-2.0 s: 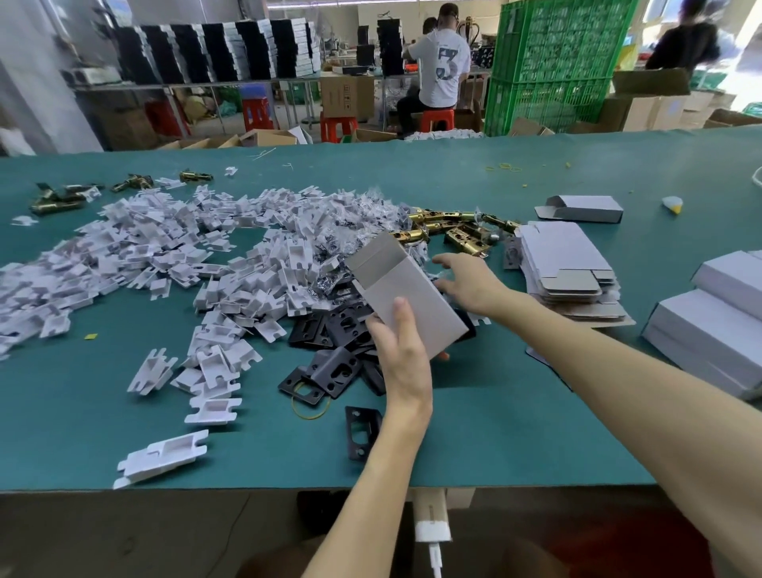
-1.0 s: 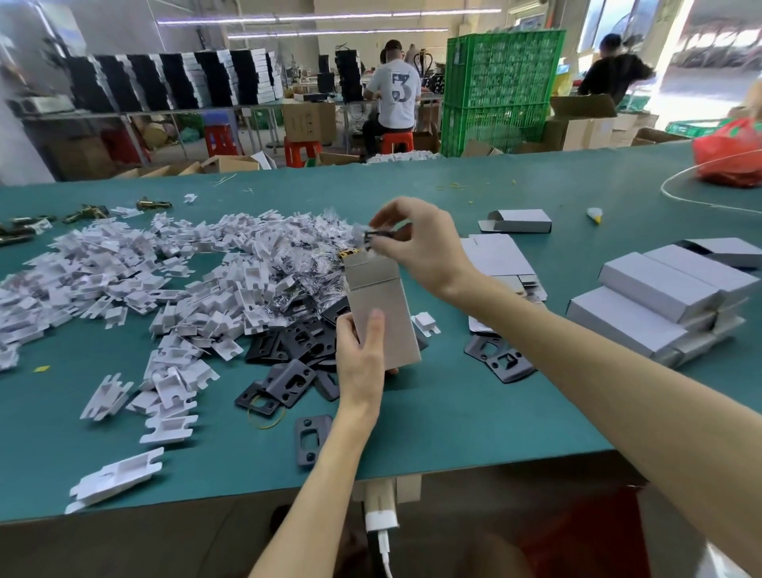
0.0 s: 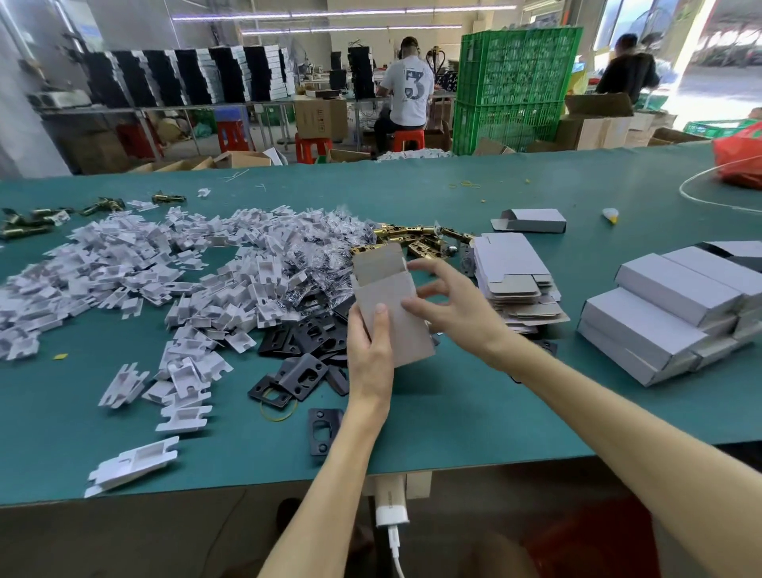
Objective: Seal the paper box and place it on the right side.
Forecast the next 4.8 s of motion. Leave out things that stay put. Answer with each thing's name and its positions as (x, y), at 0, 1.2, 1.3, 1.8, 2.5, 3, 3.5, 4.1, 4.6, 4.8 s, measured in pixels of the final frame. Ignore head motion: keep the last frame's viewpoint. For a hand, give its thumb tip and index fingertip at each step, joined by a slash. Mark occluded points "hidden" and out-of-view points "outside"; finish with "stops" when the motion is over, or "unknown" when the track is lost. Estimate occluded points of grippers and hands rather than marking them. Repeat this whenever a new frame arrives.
white paper box: (393, 310) (431, 365) (432, 367) (432, 368) (399, 347) (443, 331) (439, 334) stops
left hand: (381, 305)/(376, 290) (402, 313)/(419, 311) (403, 314)/(419, 313) (407, 317)/(419, 315) (351, 311)/(353, 296) (390, 301)/(408, 306) (396, 313)/(405, 305) (387, 316)/(403, 307) (399, 321)/(399, 298) (390, 324)/(392, 304)
right hand: (402, 300)/(408, 268) (434, 324)/(421, 319) (435, 324)/(422, 323) (433, 323)/(420, 328) (400, 354)/(404, 320) (454, 310)/(456, 315) (450, 314)/(454, 309) (454, 311)/(452, 306) (449, 312)/(456, 308) (410, 336)/(459, 296)

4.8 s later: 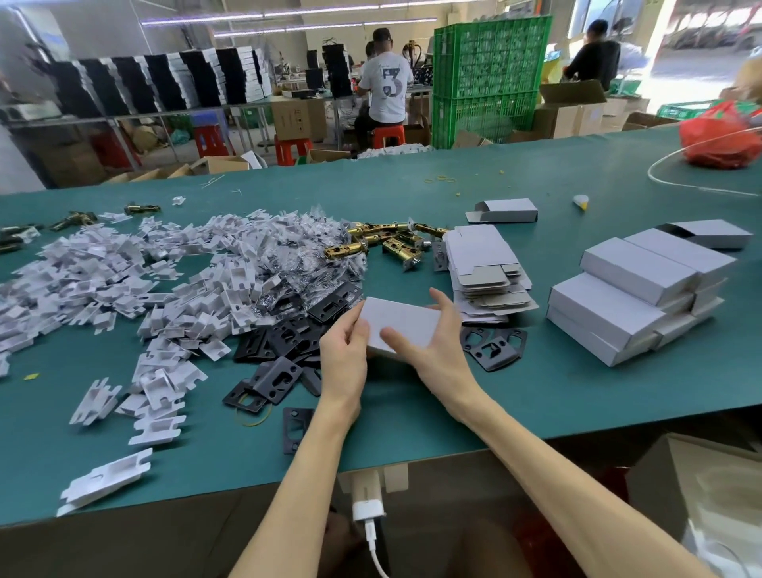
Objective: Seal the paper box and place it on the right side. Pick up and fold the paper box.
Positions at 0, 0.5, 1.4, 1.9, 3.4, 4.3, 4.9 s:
white paper box: (400, 327) (546, 282) (608, 294) stops
white paper box: (480, 253) (480, 253) (477, 255) (339, 302) (353, 310) (359, 320) (346, 329)
left hand: (362, 322)/(364, 303) (378, 316)/(397, 321) (376, 322)/(395, 329) (316, 298)/(365, 297) (374, 308)/(394, 295) (335, 298)/(393, 298) (316, 292)/(372, 308)
right hand: (379, 333)/(427, 291) (523, 308)/(568, 266) (464, 288)/(482, 282) (390, 343)/(365, 321) (393, 345)/(390, 330) (400, 349)/(390, 333) (362, 357)/(376, 328)

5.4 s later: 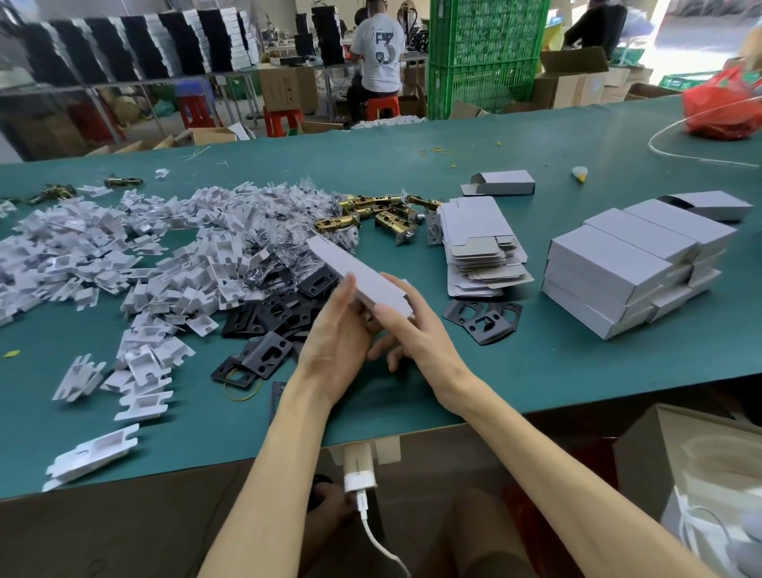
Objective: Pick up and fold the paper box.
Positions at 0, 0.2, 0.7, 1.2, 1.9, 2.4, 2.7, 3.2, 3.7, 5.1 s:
white paper box: (361, 281) (361, 284) (372, 306) (373, 318) (387, 338) (395, 346) (398, 351) (365, 324) (406, 302) (392, 311)
left hand: (355, 269)/(388, 283) (376, 282)/(372, 287) (351, 284)/(371, 293) (358, 292)/(374, 296) (375, 298)/(381, 278) (374, 293)/(377, 276) (377, 300)/(384, 289) (320, 288)/(312, 265) (351, 287)/(347, 281) (321, 289)/(343, 279)
right hand: (375, 306)/(377, 275) (377, 306)/(373, 285) (404, 302)/(394, 311) (403, 303)/(394, 322) (388, 301)/(414, 270) (396, 300)/(399, 274) (397, 300)/(395, 292) (375, 319)/(375, 296) (422, 293)/(436, 291) (412, 299)/(411, 299)

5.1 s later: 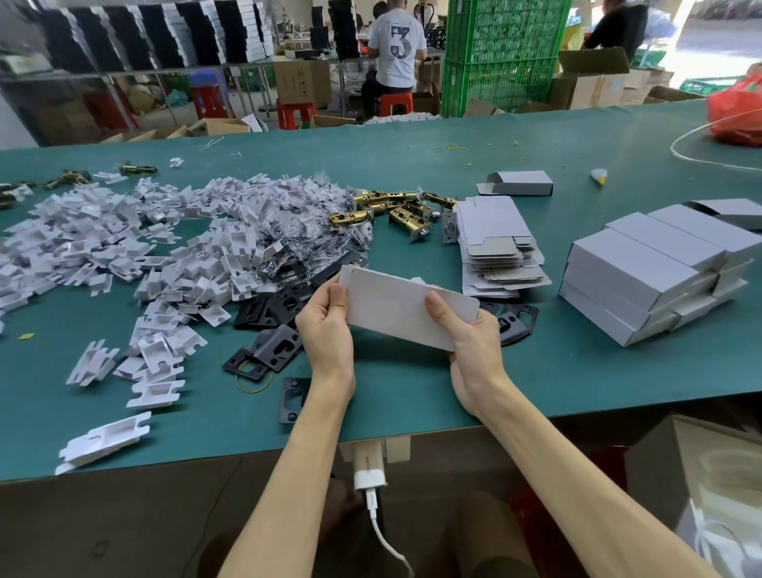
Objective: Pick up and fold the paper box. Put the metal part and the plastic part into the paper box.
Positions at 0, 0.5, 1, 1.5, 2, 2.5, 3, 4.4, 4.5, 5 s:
white paper box: (407, 309) (411, 306) (407, 310) (409, 309) (418, 305) (425, 305) (422, 300) (313, 247) (291, 242) (296, 239)
brass door latch: (410, 222) (410, 222) (410, 222) (410, 222) (410, 222) (410, 222) (410, 222) (410, 222) (410, 222) (395, 215)
left hand: (335, 283)/(359, 274) (337, 282)/(351, 258) (337, 278)/(341, 285) (336, 285)/(348, 273) (351, 293)/(361, 268) (367, 293)/(365, 266) (403, 292)/(380, 260) (315, 255)/(323, 251) (291, 255)/(298, 244) (309, 258)/(317, 249)
right hand: (429, 297)/(427, 297) (434, 296)/(435, 298) (429, 297)/(425, 294) (427, 299)/(426, 298) (438, 295)/(438, 296) (439, 295)/(440, 297) (464, 286)/(452, 293) (392, 316)/(393, 298) (387, 318)/(388, 301) (398, 227)/(410, 221)

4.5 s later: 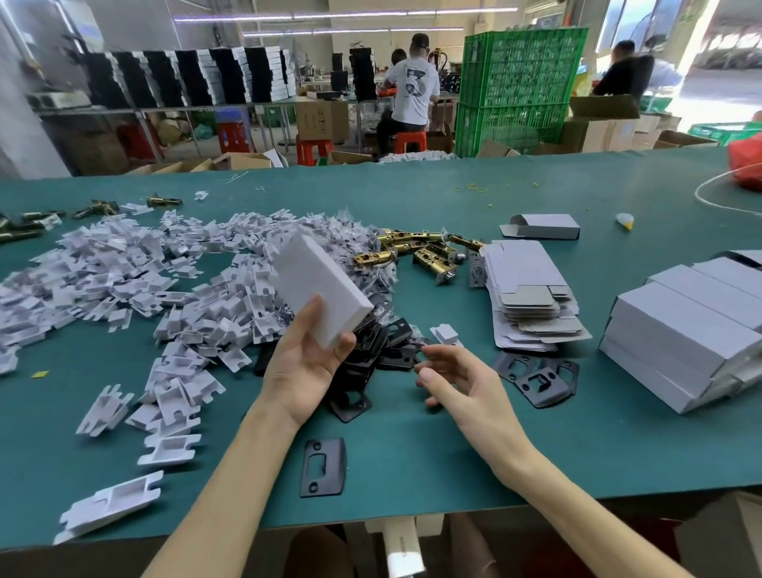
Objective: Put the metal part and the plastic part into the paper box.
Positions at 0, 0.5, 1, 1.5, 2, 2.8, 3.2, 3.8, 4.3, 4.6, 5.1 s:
white paper box: (321, 288) (328, 286) (372, 318) (398, 358) (421, 361) (419, 372) (418, 375) (428, 369) (421, 365) (422, 358) (420, 355)
brass door latch: (435, 265) (423, 258) (418, 285) (416, 300) (458, 256) (407, 299) (406, 316) hidden hidden hidden hidden
left hand: (322, 302)/(328, 289) (343, 309)/(348, 296) (385, 346)/(397, 328) (399, 371)/(418, 342) (403, 378)/(422, 342) (404, 396)/(421, 349) (406, 397)/(424, 350) (413, 407)/(437, 361) (406, 383)/(426, 350) (406, 375)/(425, 349) (406, 371)/(425, 347)
right hand: (421, 373)/(421, 354) (426, 270)/(438, 265) (415, 307)/(432, 287) (407, 317)/(427, 315) (444, 283)/(458, 275) (389, 318)/(402, 279) (387, 329)/(401, 311) (428, 259)/(423, 261) (386, 286)/(377, 271) (391, 289)/(383, 282) (405, 298)/(407, 298)

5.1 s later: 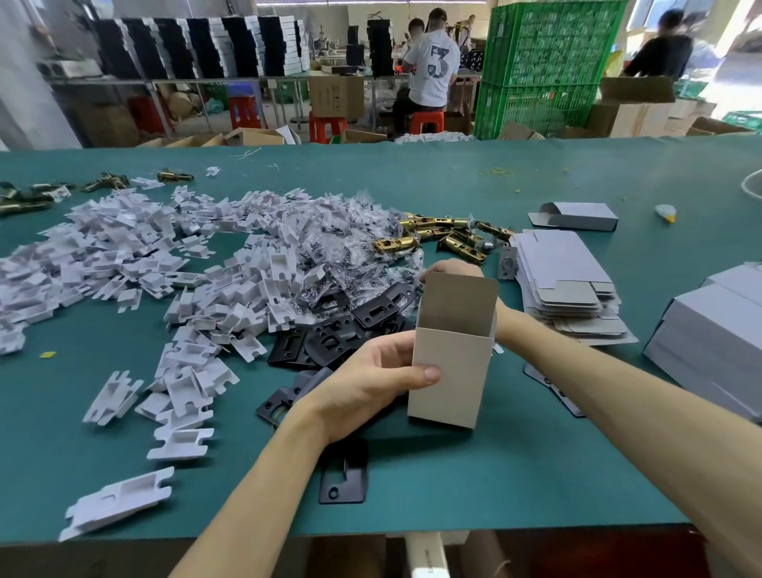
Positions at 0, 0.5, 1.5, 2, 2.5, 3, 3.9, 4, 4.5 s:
white paper box: (452, 355) (453, 350) (452, 352) (447, 355) (431, 349) (436, 360) (399, 327) (385, 315) (435, 351)
small white plastic part: hidden hidden (463, 252) (470, 296) (420, 278) (440, 263) hidden hidden hidden
left hand: (437, 372)/(458, 347) (434, 364)/(449, 341) (441, 364)/(454, 341) (436, 370)/(452, 346) (412, 336)/(441, 343) (419, 340)/(446, 352) (376, 302)/(412, 315) (358, 293)/(410, 310) (412, 314)/(437, 323)
right hand: (432, 290)/(433, 290) (314, 241)/(309, 237) (451, 270)/(462, 237) (463, 298)/(469, 280) (427, 253)/(421, 257) (443, 236)/(432, 245) (442, 271)/(441, 269) (425, 282)/(430, 272) (417, 283)/(423, 274)

